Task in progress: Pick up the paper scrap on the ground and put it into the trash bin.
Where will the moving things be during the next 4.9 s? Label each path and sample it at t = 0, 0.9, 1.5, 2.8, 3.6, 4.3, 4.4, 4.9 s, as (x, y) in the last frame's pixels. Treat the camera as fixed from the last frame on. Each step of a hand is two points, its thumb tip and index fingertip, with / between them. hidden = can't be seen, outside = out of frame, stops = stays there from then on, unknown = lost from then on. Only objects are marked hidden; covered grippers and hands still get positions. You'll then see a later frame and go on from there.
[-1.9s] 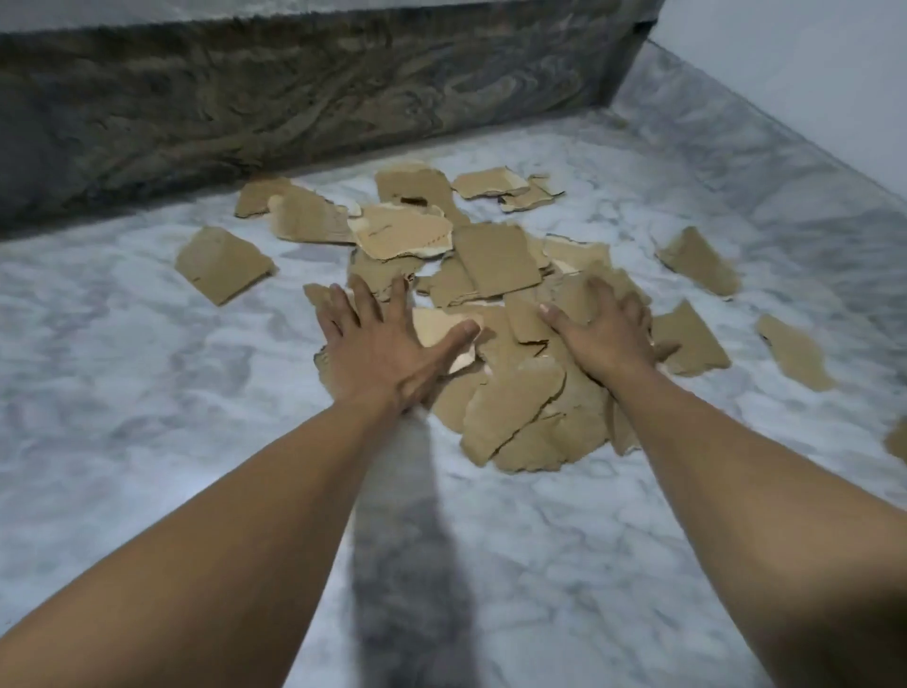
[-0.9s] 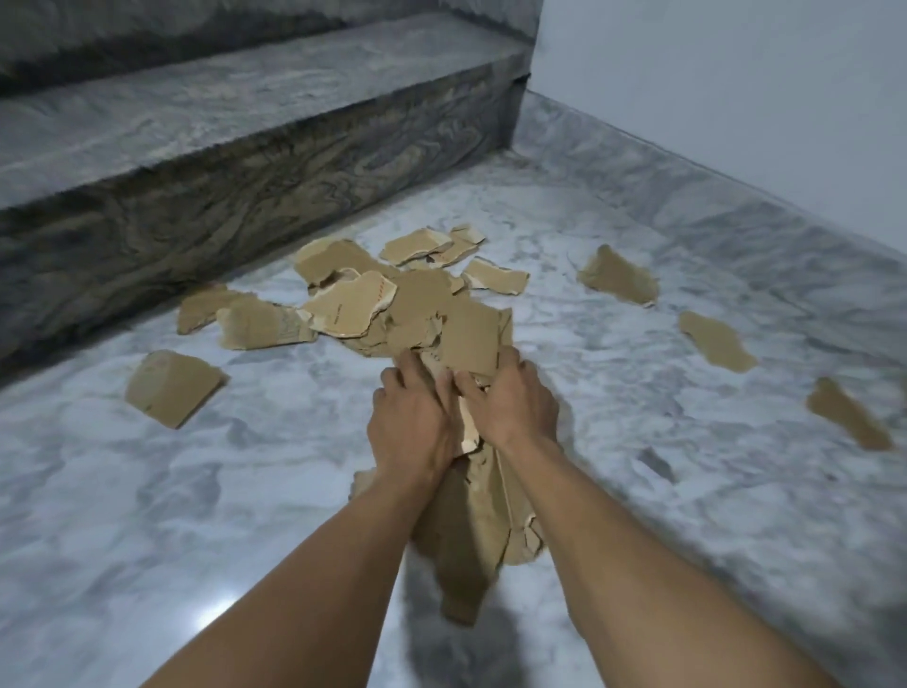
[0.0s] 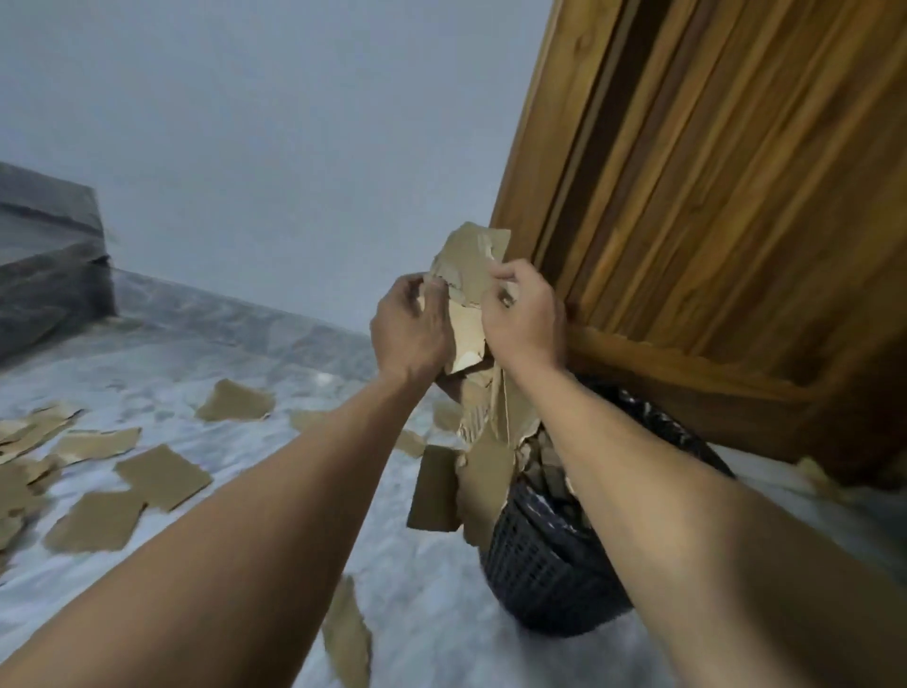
small bunch of corrugated cardboard scraps: hidden hidden hidden (188, 516) (107, 646) (97, 679) (101, 681) (169, 606)
left hand: (437, 274)/(439, 282) (423, 385)/(422, 388) (226, 508)/(178, 462) (192, 536)/(179, 512) (132, 674)/(7, 620) (30, 635)/(19, 666) (36, 627)/(35, 654) (125, 535)/(142, 568)
right hand: (495, 287)/(489, 275) (520, 347)/(519, 335) (331, 515)/(381, 486) (227, 494)/(239, 476) (142, 599)/(192, 530) (59, 658)/(138, 596) (57, 658)/(145, 599) (182, 554)/(231, 517)

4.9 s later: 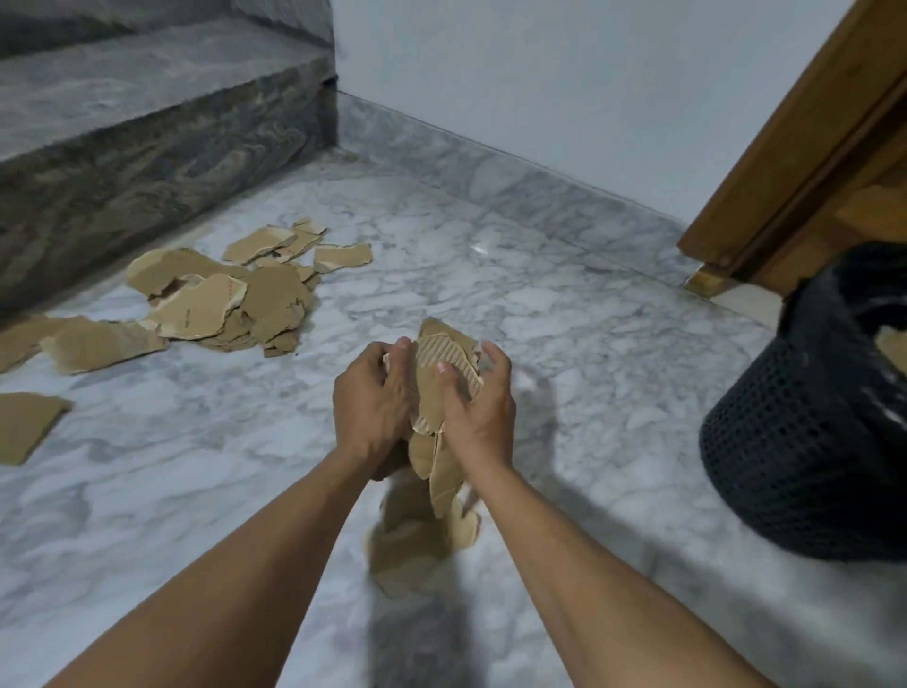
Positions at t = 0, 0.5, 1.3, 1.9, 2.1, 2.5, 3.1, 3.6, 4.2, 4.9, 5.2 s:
small bunch of corrugated cardboard scraps: (432, 404) (883, 197) hidden hidden hidden hidden hidden hidden hidden hidden hidden
heap of tan and brown cardboard scraps: (220, 302) (220, 302) (220, 302) (220, 302) (220, 302) (220, 302) (244, 310) (265, 351) (478, 265) outside outside
left hand: (402, 334)/(410, 366) outside/(901, 65) (724, 195)/(712, 213) (271, 454)/(243, 416) (221, 410)/(160, 381) (189, 314)/(90, 288) (230, 300)/(155, 268) (251, 331)/(222, 318) (448, 213)/(421, 175) outside outside
right hand: (443, 363)/(477, 343) outside outside (322, 507)/(365, 426) (299, 437)/(351, 363) (281, 321)/(330, 262) (262, 300)/(313, 252) (281, 330)/(323, 296) (536, 246)/(553, 227) outside outside

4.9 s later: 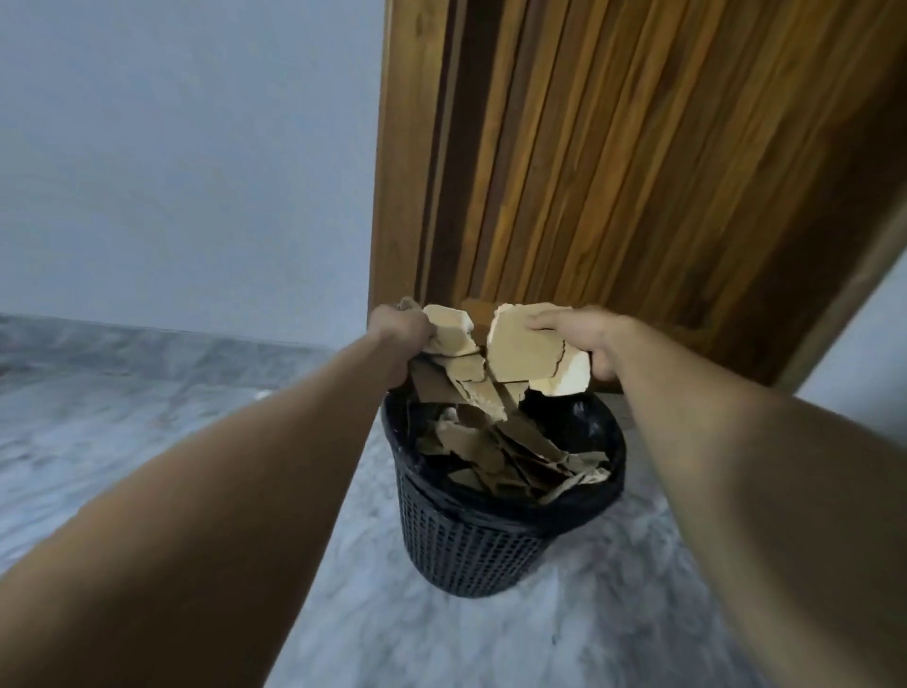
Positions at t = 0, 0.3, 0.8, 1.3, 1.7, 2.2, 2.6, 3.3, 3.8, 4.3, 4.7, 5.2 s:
black mesh trash bin with liner: (489, 489) (489, 489) (452, 461) (226, 398) (148, 413) (195, 388) stops
heap of tan and brown cardboard scraps: (493, 357) (503, 428) hidden hidden hidden hidden hidden hidden hidden hidden hidden hidden
left hand: (430, 330)/(419, 325) (433, 347)/(419, 319) (348, 427)/(369, 400) (51, 376)/(84, 356) outside outside outside outside outside outside outside outside
right hand: (519, 327)/(536, 334) (549, 346)/(555, 350) (551, 408)/(550, 370) (326, 340)/(329, 324) (233, 343)/(237, 310) (230, 408)/(268, 404) outside/(10, 621) outside outside outside outside outside

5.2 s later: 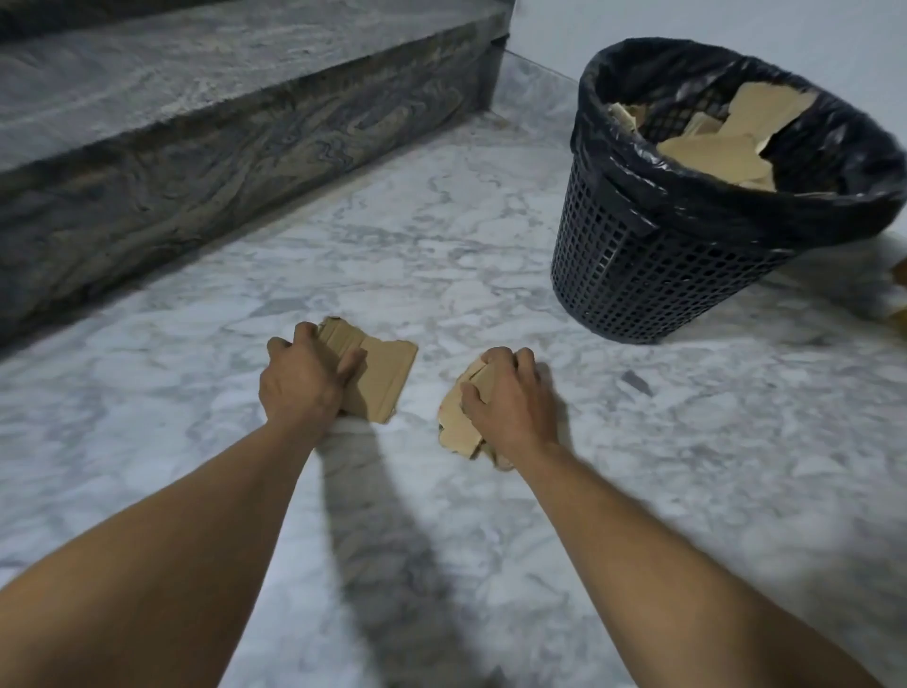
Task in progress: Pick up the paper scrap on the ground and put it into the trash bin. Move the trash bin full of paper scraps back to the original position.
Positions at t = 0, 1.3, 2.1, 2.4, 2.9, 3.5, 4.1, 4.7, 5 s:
black mesh trash bin with liner: (701, 196) (701, 196) (632, 229) (662, 231) outside hidden hidden hidden hidden
flat squarish cardboard scraps: (368, 372) (701, 76) (679, 132) (692, 126) hidden hidden hidden hidden hidden
handful of small cardboard scraps: (471, 411) (805, 95) hidden hidden hidden hidden hidden hidden hidden
left hand: (360, 347)/(313, 333) (688, 11)/(636, 44) (614, 116)/(647, 57) (624, 110)/(662, 37) unknown
right hand: (469, 385)/(489, 359) (864, 37)/(865, 50) (866, 177)/(881, 108) (884, 174)/outside unknown

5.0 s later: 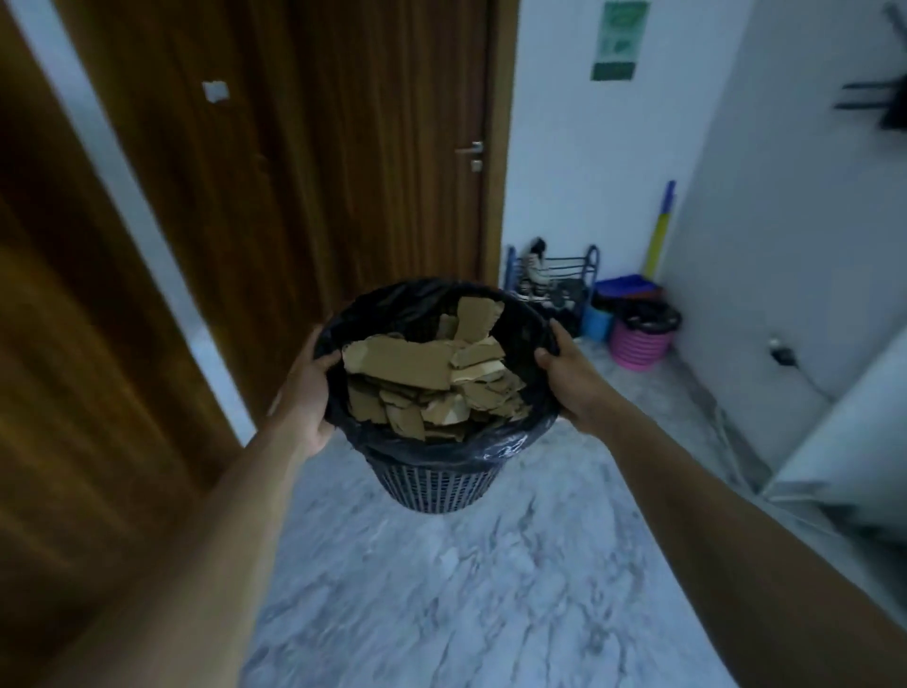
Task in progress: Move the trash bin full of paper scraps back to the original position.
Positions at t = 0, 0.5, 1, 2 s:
black mesh trash bin with liner: (437, 393) (584, 310) (648, 292) (690, 410)
flat squarish cardboard scraps: (402, 362) (569, 276) (643, 263) (692, 390)
left hand: (341, 350)/(333, 324) (535, 259)/(535, 246) (620, 248)/(625, 240) (678, 375)/(688, 373)
right hand: (538, 349)/(547, 318) (664, 289)/(669, 275) (708, 288)/(729, 286) (714, 423)/(732, 427)

